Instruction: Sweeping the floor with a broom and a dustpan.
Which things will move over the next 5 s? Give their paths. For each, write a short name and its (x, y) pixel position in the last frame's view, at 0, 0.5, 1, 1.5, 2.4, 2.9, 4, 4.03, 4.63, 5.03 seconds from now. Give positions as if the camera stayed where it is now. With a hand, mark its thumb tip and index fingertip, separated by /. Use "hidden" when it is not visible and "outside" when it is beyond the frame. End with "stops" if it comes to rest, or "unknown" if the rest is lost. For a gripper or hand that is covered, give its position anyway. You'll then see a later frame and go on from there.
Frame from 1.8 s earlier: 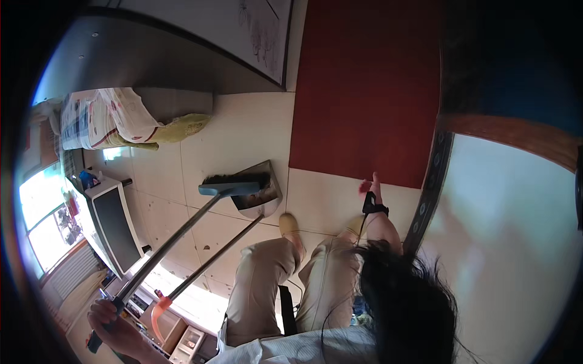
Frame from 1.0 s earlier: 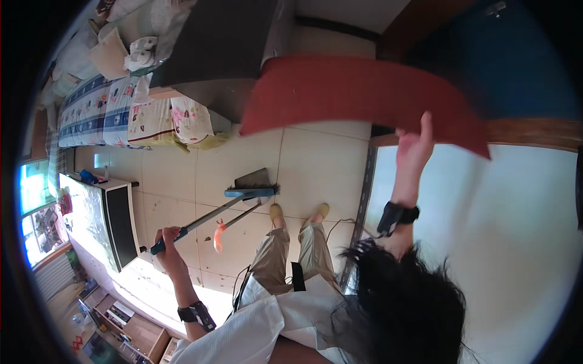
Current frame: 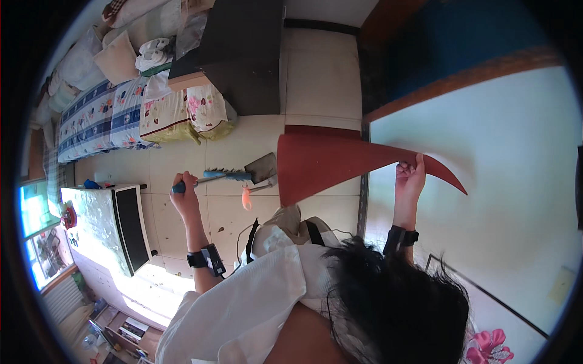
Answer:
red floor mat: (323, 159) (321, 196) (323, 166) (316, 190) (310, 192) (324, 192) (304, 194) stops
blue broom with metal handle: (206, 179) (215, 205) (210, 203) (202, 195) (264, 237) (278, 256) (337, 206) (338, 206) (357, 215) (356, 214)
left hand: (187, 173)/(192, 181) (173, 204)/(182, 211) (173, 195)/(181, 204) (174, 192)/(180, 201) (236, 240)/(243, 243) (276, 245)/(276, 247) (313, 243)/(314, 242) (309, 241)/(315, 241) (305, 224)/(306, 228) (304, 225)/(305, 230)
right hand: (421, 153)/(414, 154) (428, 185)/(420, 188) (395, 171)/(391, 171) (364, 191)/(362, 195) (349, 210)/(346, 211) (339, 211)/(333, 214) (338, 212)/(338, 214) (339, 212)/(339, 215) (363, 226)/(357, 233) (364, 237)/(365, 245)

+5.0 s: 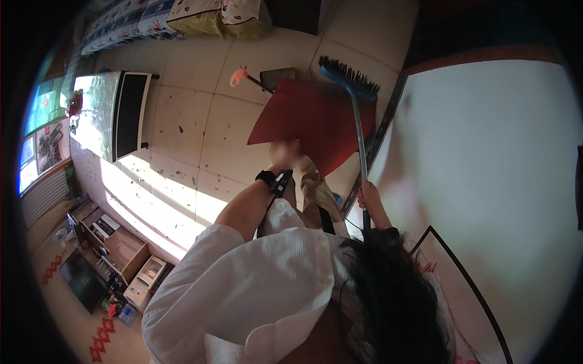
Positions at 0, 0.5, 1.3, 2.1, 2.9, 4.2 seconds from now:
red floor mat: (315, 114) (319, 114) (328, 108) (330, 93) (333, 72) (342, 74)
blue broom with metal handle: (361, 147) (358, 155) (372, 134) (375, 120) (372, 100) (380, 107)
left hand: (298, 140)/(297, 147) (303, 134)/(299, 138) (307, 124)/(306, 131) (314, 104)/(316, 113) (324, 82)/(321, 88) (333, 84)/(332, 90)
right hand: (362, 178)/(359, 188) (361, 182)/(359, 193) (372, 144)/(367, 151) (375, 141)/(375, 137) (380, 126)/(381, 121) (387, 141)/(391, 132)

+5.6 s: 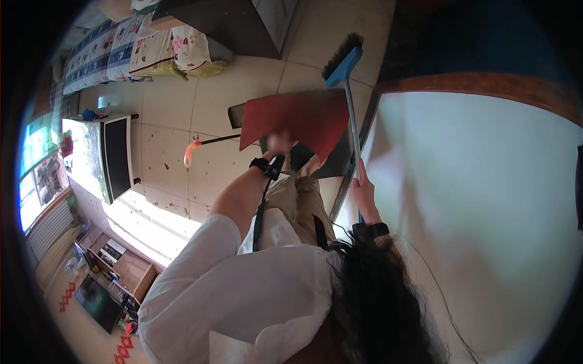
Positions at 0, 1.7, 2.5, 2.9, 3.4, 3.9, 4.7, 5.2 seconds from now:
red floor mat: (299, 115) (290, 118) (288, 129) (289, 122) (288, 121) (285, 122) (285, 116) (286, 117)
blue broom with metal handle: (355, 141) (354, 162) (335, 145) (365, 128) (368, 121) (343, 149) (342, 136) (348, 140)
left hand: (288, 129)/(289, 134) (289, 144)/(287, 152) (284, 149)/(281, 159) (288, 152)/(288, 160) (287, 153)/(287, 162) (284, 143)/(289, 149) (283, 136)/(286, 143) (284, 135)/(286, 143)
right hand: (356, 181)/(363, 160) (368, 221)/(379, 204) (388, 181)/(380, 164) (395, 165)/(392, 148) (384, 141)/(381, 129) (375, 202)/(374, 181) (353, 177)/(356, 158) (354, 166)/(359, 151)

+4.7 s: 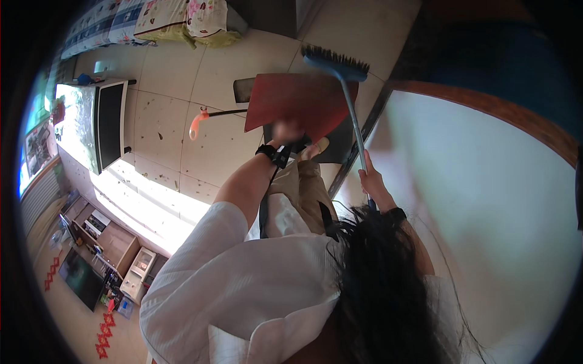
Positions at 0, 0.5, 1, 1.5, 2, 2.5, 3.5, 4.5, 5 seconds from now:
red floor mat: (299, 100) (300, 101) (303, 100) (299, 103) (300, 102) (300, 102) (302, 104) (296, 116) (299, 117)
blue broom with metal handle: (356, 129) (360, 133) (360, 136) (360, 137) (358, 145) (358, 142) (341, 154) (348, 150) (356, 107)
left hand: (295, 120)/(296, 127) (295, 119)/(296, 127) (299, 115)/(300, 119) (294, 122)/(295, 126) (296, 123)/(296, 127) (296, 120)/(297, 125) (295, 119)/(297, 122) (289, 136)/(290, 146) (287, 141)/(284, 150)
right hand: (362, 171)/(367, 153) (364, 160)/(369, 146) (361, 156)/(368, 143) (356, 164)/(364, 149) (355, 166)/(363, 151) (353, 176)/(362, 161) (344, 197)/(351, 179) (389, 224)/(389, 205) (424, 124)/(417, 125)

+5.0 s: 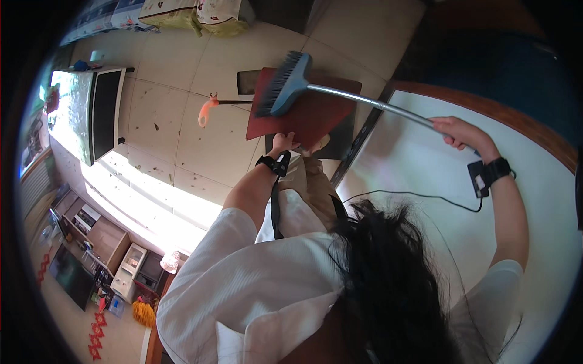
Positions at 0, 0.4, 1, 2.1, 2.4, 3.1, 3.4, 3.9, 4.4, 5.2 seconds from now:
red floor mat: (308, 111) (301, 102) (304, 98) (302, 101) (306, 104) (297, 110) (295, 107) (305, 107) (305, 123) (302, 122)
blue broom with metal handle: (375, 104) (415, 111) (359, 177) (368, 147) (372, 148) (361, 139) (378, 132) (367, 119) (343, 159) (355, 162)
left hand: (295, 134)/(290, 143) (296, 131)/(296, 143) (298, 125)/(299, 131) (294, 125)/(296, 135) (300, 128)/(302, 139) (293, 138)/(292, 145) (293, 143)/(292, 145) (297, 139)/(296, 146) stops
right hand: (438, 125)/(431, 126) (439, 140)/(435, 143) (393, 203)/(387, 201) (379, 191)/(383, 177) (380, 173)/(380, 165) (383, 177)/(381, 164) (385, 155)/(387, 140) (382, 143)/(380, 132) (379, 209)/(378, 191) (385, 217)/(383, 197)

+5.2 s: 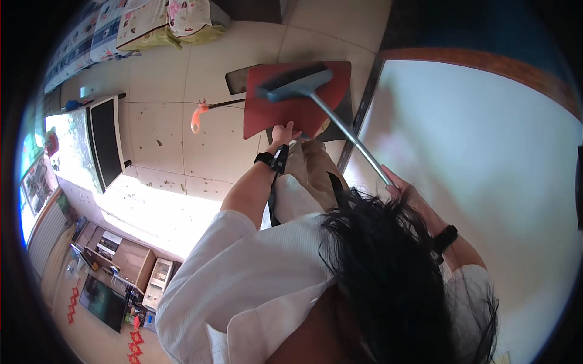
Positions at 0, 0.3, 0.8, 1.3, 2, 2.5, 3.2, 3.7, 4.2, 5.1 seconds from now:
red floor mat: (293, 107) (293, 95) (297, 111) (297, 133) (292, 141) (296, 132) (291, 127) (289, 124) stops
blue broom with metal handle: (351, 136) (386, 129) (375, 136) (331, 158) (354, 160) (368, 143) (365, 129) (353, 166) (376, 142) (371, 143)
left hand: (292, 121)/(295, 129) (291, 125)/(294, 131) (298, 145)/(299, 146) (298, 167)/(299, 170) (296, 176)/(298, 178) (296, 169)/(297, 171) (303, 163)/(305, 170) (302, 158)/(303, 164) stops
right hand: (391, 187)/(386, 167) (395, 159)/(397, 145) (379, 152)/(380, 141) (345, 185)/(345, 167) (357, 183)/(361, 170) (370, 178)/(377, 163) (381, 153)/(381, 136) (403, 222)/(397, 205) (402, 175)/(397, 157) (396, 174)/(393, 161)

